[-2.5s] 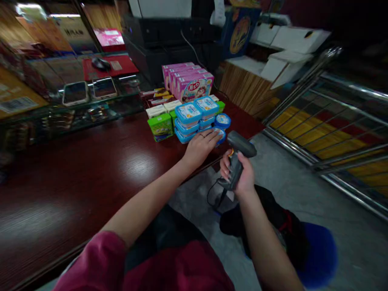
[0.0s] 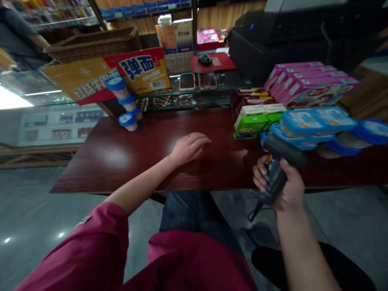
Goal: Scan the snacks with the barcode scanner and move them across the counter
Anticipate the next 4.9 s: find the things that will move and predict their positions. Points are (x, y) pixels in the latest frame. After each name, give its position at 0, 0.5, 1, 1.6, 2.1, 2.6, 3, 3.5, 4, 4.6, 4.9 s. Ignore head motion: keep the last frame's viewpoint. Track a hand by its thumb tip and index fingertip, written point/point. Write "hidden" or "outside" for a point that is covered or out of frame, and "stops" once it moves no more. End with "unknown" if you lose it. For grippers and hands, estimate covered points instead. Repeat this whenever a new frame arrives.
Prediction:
dark gray barcode scanner: (278, 166) (204, 149) (204, 150) (202, 153) (224, 158) (347, 192) outside outside outside outside outside
round snack cup with blue lid: (129, 121) (129, 123) (138, 123) (176, 135) (184, 145) (287, 161) outside outside outside outside outside
left hand: (201, 146)/(209, 142) (141, 127)/(122, 117) (146, 124)/(140, 118) (172, 133)/(173, 127) (185, 150)/(180, 138) (287, 174)/(280, 150) outside outside outside outside outside
right hand: (279, 160)/(267, 163) (202, 144)/(199, 149) (202, 146)/(198, 151) (199, 152)/(195, 158) (223, 155)/(214, 159) (348, 186)/(326, 183) outside outside/(387, 201) outside/(381, 199) outside/(382, 202) outside/(373, 199)

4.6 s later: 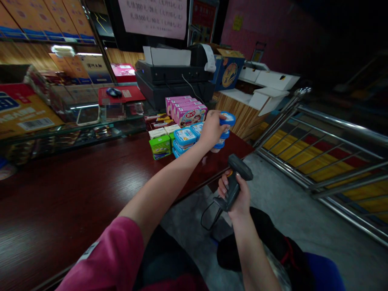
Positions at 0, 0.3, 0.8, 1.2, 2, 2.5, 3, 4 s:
dark gray barcode scanner: (235, 179) (232, 179) (150, 186) (96, 187) (90, 186) (91, 184) (95, 182) (215, 175)
round snack cup with blue lid: outside outside outside outside outside (70, 166) (76, 167) (204, 121)
left hand: (225, 126)/(225, 119) (222, 125)/(222, 118) (78, 186)/(82, 177) outside outside (60, 169)/(79, 167) (70, 169)/(76, 159) (209, 131)/(201, 114)
right hand: (235, 173)/(229, 175) (231, 173)/(225, 175) (146, 183)/(145, 186) (89, 185)/(92, 191) (82, 180)/(86, 190) (86, 182)/(87, 190) (89, 180)/(91, 187) (211, 174)/(207, 175)

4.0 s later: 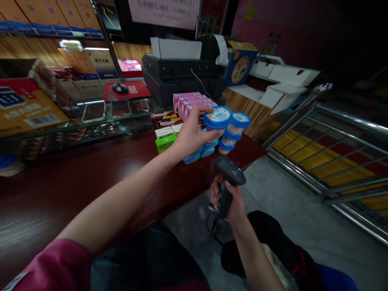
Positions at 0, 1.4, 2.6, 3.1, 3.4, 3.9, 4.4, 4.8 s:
dark gray barcode scanner: (227, 183) (251, 185) (93, 198) (92, 194) (89, 196) (96, 196) stops
round snack cup with blue lid: (217, 121) (240, 157) hidden hidden hidden hidden hidden hidden
round snack cup with blue lid: outside outside outside outside outside (81, 189) (22, 259) (45, 214)
left hand: (223, 133)/(214, 113) (233, 164)/(240, 158) outside outside outside (67, 179)/(77, 157) outside/(63, 230) (35, 220)/(67, 194)
right hand: (223, 181)/(218, 181) (249, 180)/(242, 181) (83, 195)/(89, 199) (82, 192)/(92, 196) (80, 194)/(88, 199) (87, 194)/(92, 199) (93, 190)/(92, 197) (91, 191)/(91, 198)

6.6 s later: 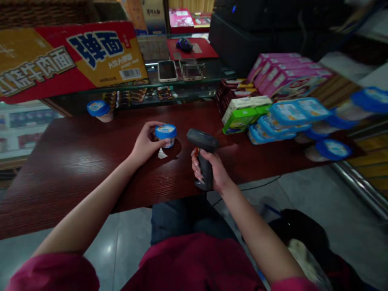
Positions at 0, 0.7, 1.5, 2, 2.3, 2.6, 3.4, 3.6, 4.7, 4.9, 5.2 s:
dark gray barcode scanner: (204, 154) (387, 194) outside (236, 161) (181, 150) (164, 140) (172, 127) (169, 131) (229, 149) (274, 166) (349, 194)
round snack cup with blue lid: (166, 136) (338, 150) (348, 142) stops
round snack cup with blue lid: (101, 111) (101, 111) (101, 111) (101, 111) (104, 110) (107, 109) (140, 119) (141, 121) (167, 132) (211, 146) (310, 154)
left hand: (171, 140)/(162, 126) (359, 166)/(361, 142) (331, 160)/(349, 142) (163, 133)/(160, 124) unknown
right hand: (202, 150)/(196, 155) (385, 185)/(366, 185) outside/(374, 195) (232, 158)/(225, 162) (176, 146)/(175, 152) (158, 133)/(159, 142) (168, 120)/(167, 129) (165, 124)/(164, 134) (227, 143)/(217, 149) (275, 164)/(259, 164) (350, 189)/(326, 185)

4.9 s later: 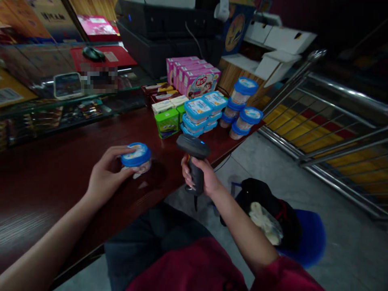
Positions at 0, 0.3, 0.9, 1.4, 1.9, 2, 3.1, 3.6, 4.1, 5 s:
dark gray barcode scanner: (194, 159) (248, 162) (259, 161) (247, 161) (177, 151) (180, 150) (135, 166) (136, 166) (134, 166) (117, 163)
round snack cup with blue lid: (138, 159) (219, 139) (262, 104) (258, 106) stops
green snack box: (168, 123) (168, 123) (168, 123) (168, 123) (168, 123) (168, 122) (84, 141) (70, 142) (57, 142) (18, 134)
left hand: (141, 166)/(135, 150) (220, 146)/(219, 131) (266, 109)/(268, 97) (214, 147)/(218, 136) (158, 140)/(150, 128) (166, 134)/(156, 122) (75, 147)/(88, 146) unknown
right hand: (191, 158)/(185, 161) (246, 158)/(237, 159) (256, 155)/(248, 159) (244, 155)/(237, 158) (175, 147)/(172, 151) (175, 147)/(173, 151) (128, 164)/(129, 170) (129, 162)/(131, 170) (125, 162)/(127, 171) (106, 158)/(112, 167)

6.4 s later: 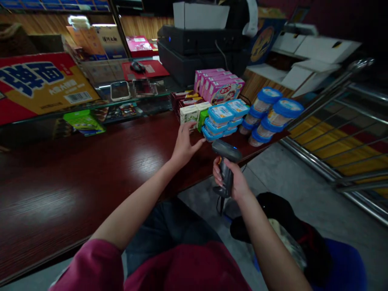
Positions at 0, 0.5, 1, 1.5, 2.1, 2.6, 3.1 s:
dark gray barcode scanner: (227, 164) (242, 162) (178, 156) (156, 162) (148, 161) stops
light blue rectangular snack tub: (220, 114) (217, 113) (139, 141) (126, 147) (93, 149) (50, 160) (56, 139)
left hand: (203, 139)/(197, 124) (221, 121)/(212, 108) (133, 140)/(138, 141) (119, 145)/(125, 145) (96, 153)/(86, 144) (55, 171)/(47, 159) (61, 147)/(56, 137)
right hand: (223, 160)/(217, 163) (241, 158)/(232, 160) (174, 152)/(171, 160) (150, 158)/(150, 166) (141, 158)/(142, 166) (136, 158)/(140, 166) (136, 158)/(141, 166)

